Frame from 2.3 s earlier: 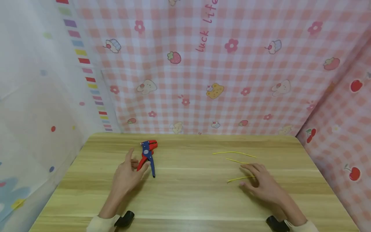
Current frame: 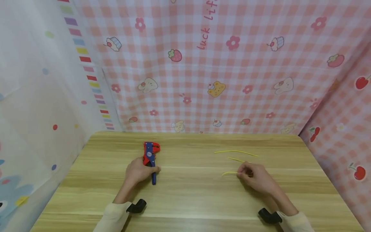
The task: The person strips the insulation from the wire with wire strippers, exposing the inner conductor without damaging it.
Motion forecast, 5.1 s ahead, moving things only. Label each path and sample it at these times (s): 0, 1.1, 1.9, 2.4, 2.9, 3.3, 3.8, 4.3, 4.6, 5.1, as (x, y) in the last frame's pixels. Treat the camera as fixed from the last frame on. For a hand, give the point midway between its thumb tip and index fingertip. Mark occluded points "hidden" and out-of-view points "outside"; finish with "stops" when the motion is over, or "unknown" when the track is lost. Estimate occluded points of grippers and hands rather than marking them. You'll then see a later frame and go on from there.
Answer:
red and blue wire stripper: (150, 156) (163, 160) (173, 164) (180, 166) (184, 167) stops
long yellow wire: (241, 173) (229, 168) (224, 165) (221, 163) (217, 161) (214, 160) (212, 162) stops
left hand: (155, 165) (171, 168) (182, 172) (189, 175) (194, 175) (194, 179) stops
right hand: (234, 171) (223, 166) (218, 164) (216, 162) (213, 159) (211, 160) (209, 161) stops

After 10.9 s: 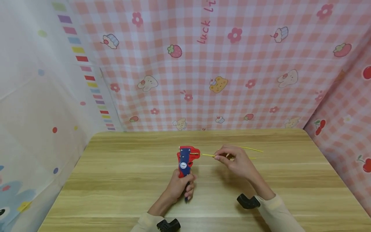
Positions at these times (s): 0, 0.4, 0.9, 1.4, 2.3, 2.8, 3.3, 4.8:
red and blue wire stripper: (184, 166) (185, 166) (185, 167) (185, 167) (186, 167) (186, 167) (182, 165) (168, 166)
long yellow wire: (218, 157) (220, 158) (218, 159) (218, 161) (221, 160) (223, 161) hidden (251, 163)
left hand: (193, 175) (194, 175) (194, 175) (194, 176) (195, 175) (196, 176) (192, 173) (180, 170)
right hand: (212, 156) (214, 156) (214, 158) (215, 160) (217, 161) (218, 162) unknown

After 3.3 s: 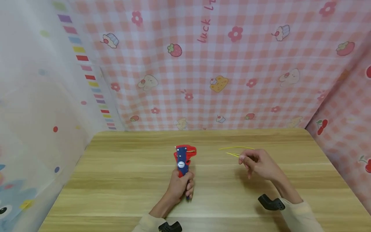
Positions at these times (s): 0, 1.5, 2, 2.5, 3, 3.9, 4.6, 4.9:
red and blue wire stripper: (182, 165) (168, 166) (169, 166) (169, 166) (169, 166) (171, 166) (174, 167) (176, 168)
long yellow wire: hidden (259, 170) (252, 167) (249, 169) (271, 180) stops
short yellow wire: (249, 160) (249, 160) (249, 160) (249, 160) (249, 160) (248, 164) (239, 167) (238, 170)
left hand: (192, 173) (180, 169) (181, 170) (181, 170) (181, 170) (182, 170) (185, 172) (187, 173)

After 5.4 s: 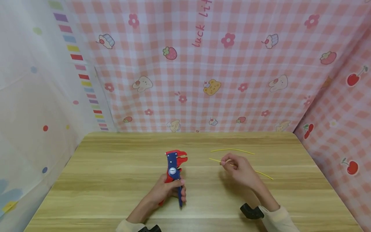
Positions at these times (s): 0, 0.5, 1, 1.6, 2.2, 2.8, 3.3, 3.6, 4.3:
red and blue wire stripper: (173, 171) (176, 173) (178, 175) (182, 178) (184, 180) stops
short yellow wire: (221, 162) (217, 163) (215, 165) (211, 166) stops
left hand: (184, 177) (186, 180) (189, 182) (192, 185) (193, 187) (192, 190) stops
right hand: (218, 161) (215, 163) (213, 165) (210, 166) stops

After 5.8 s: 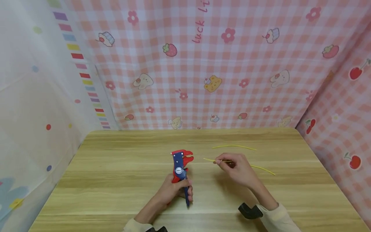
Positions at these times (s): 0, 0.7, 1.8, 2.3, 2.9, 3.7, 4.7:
red and blue wire stripper: (179, 171) (174, 168) stops
short yellow wire: (216, 161) (225, 158) (238, 156) (238, 159) stops
left hand: (190, 178) (186, 174) (183, 173) stops
right hand: (213, 161) (221, 156) (236, 155) (236, 156) (236, 154) (225, 145) (227, 145)

